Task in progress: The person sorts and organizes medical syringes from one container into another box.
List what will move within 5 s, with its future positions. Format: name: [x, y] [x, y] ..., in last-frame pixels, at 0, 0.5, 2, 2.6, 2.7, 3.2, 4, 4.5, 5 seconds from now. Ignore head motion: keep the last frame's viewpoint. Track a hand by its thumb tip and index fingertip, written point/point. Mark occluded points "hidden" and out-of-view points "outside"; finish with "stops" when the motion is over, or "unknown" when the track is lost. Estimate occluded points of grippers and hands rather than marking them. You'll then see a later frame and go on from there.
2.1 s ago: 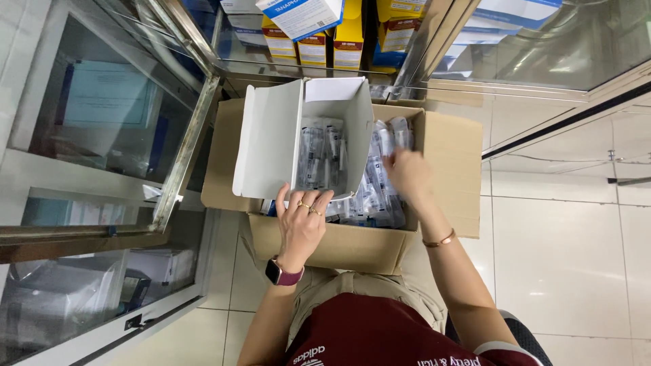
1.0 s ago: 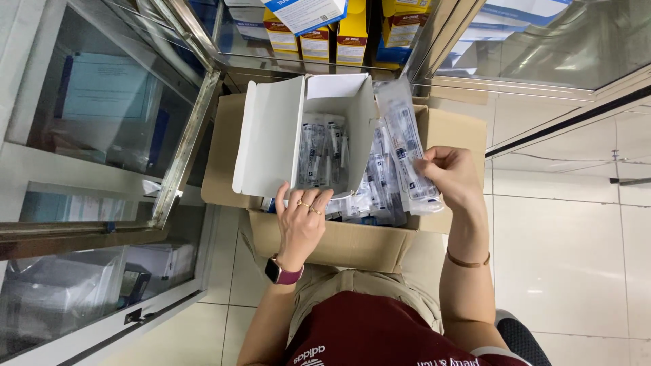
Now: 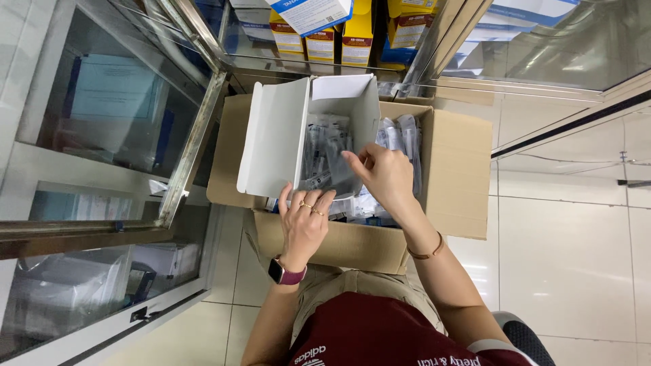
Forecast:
syringe in clear wrapper: [411, 145] [411, 145] [408, 150] [408, 154] [411, 152] [323, 155] [323, 155] [323, 155] hidden
syringe in clear wrapper: hidden hidden hidden hidden hidden hidden [394, 155] [406, 155] [322, 153]
right hand: [346, 155]/[365, 163] [389, 157]/[398, 162] [407, 156]/[411, 160] [411, 147]/[416, 150] [415, 145]/[418, 148] [364, 139]/[370, 143] [395, 150]/[405, 160] [416, 149]/[421, 154] [338, 145]/[341, 146]

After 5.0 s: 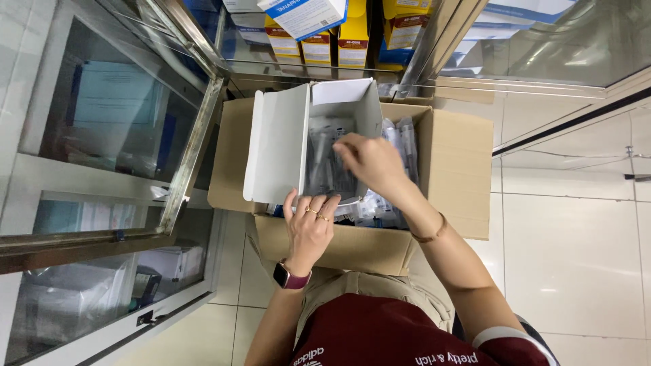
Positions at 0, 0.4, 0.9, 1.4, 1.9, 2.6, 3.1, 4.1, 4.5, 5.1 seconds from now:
syringe in clear wrapper: hidden [406, 155] [406, 156] [394, 132] [338, 158] [332, 154] [332, 154] hidden hidden hidden
syringe in clear wrapper: hidden hidden hidden hidden hidden [404, 159] [404, 159] [355, 132] [342, 155] [342, 155]
right hand: [339, 149]/[343, 150] [406, 143]/[414, 147] [411, 145]/[414, 144] [404, 123]/[409, 124] [347, 135]/[359, 139] [404, 156]/[406, 159] [408, 157]/[407, 159] [374, 124]/[379, 140] [407, 127]/[415, 143] [404, 152]/[405, 155]

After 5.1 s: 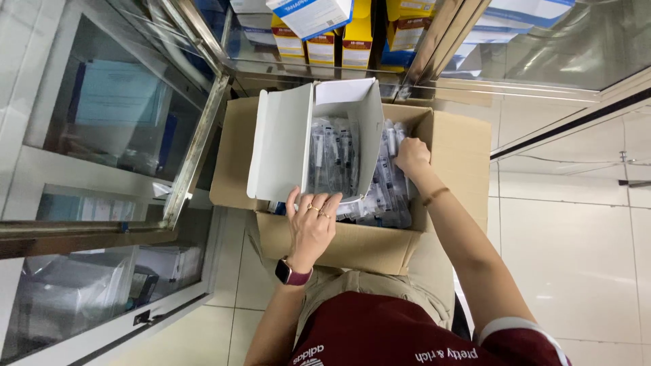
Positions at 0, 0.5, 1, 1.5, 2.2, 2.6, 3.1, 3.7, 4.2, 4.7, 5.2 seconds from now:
white cardboard box with lid: [322, 141] [325, 142] [323, 142] [325, 142] [321, 159] [317, 162] [320, 156] [324, 148] [326, 151] stops
syringe in clear wrapper: [402, 161] [389, 156] [338, 175] [338, 175] [338, 175] [338, 175] [338, 175] hidden hidden hidden hidden
syringe in clear wrapper: hidden hidden [387, 174] [391, 162] [406, 161] [410, 158] [358, 171] [332, 158] stops
syringe in clear wrapper: hidden hidden hidden hidden hidden hidden hidden hidden [391, 171] [390, 170] [407, 157]
left hand: [334, 204]/[339, 194] [336, 204]/[341, 194] [336, 204]/[340, 195] [339, 205]/[342, 195] [380, 211]/[357, 200] [371, 212]/[349, 205] [360, 234]/[330, 229] [338, 218]/[326, 191] [330, 213]/[325, 206] [330, 212]/[326, 203] [332, 214]/[334, 200]
right hand: [404, 153]/[405, 157] [384, 142]/[391, 154] [375, 132]/[367, 137] [377, 174]/[399, 159] [405, 157]/[421, 164] [411, 152]/[413, 155] [357, 161]/[364, 165] [323, 137]/[343, 134] [388, 168]/[404, 166] [384, 169]/[398, 164] [412, 157]/[416, 165]

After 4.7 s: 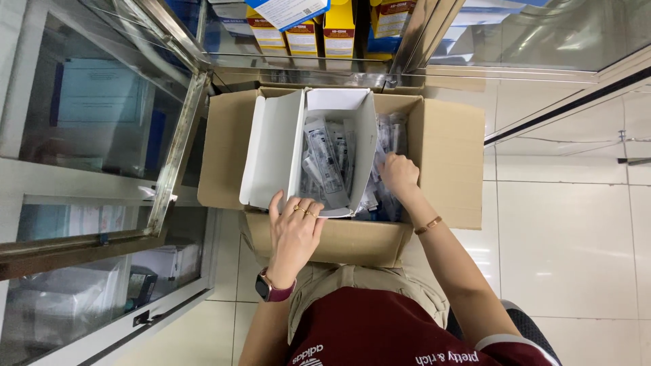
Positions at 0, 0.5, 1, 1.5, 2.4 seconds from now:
syringe in clear wrapper: [386, 168] [401, 156] [332, 160] stops
left hand: [323, 216]/[319, 207] [326, 218]/[327, 203] [328, 213]/[331, 202] [323, 209]/[326, 194] [327, 210]/[327, 193]
right hand: [379, 167]/[393, 161] [407, 157]/[411, 165] [355, 168]/[363, 174] [376, 190]/[379, 185] [381, 189]/[393, 174]

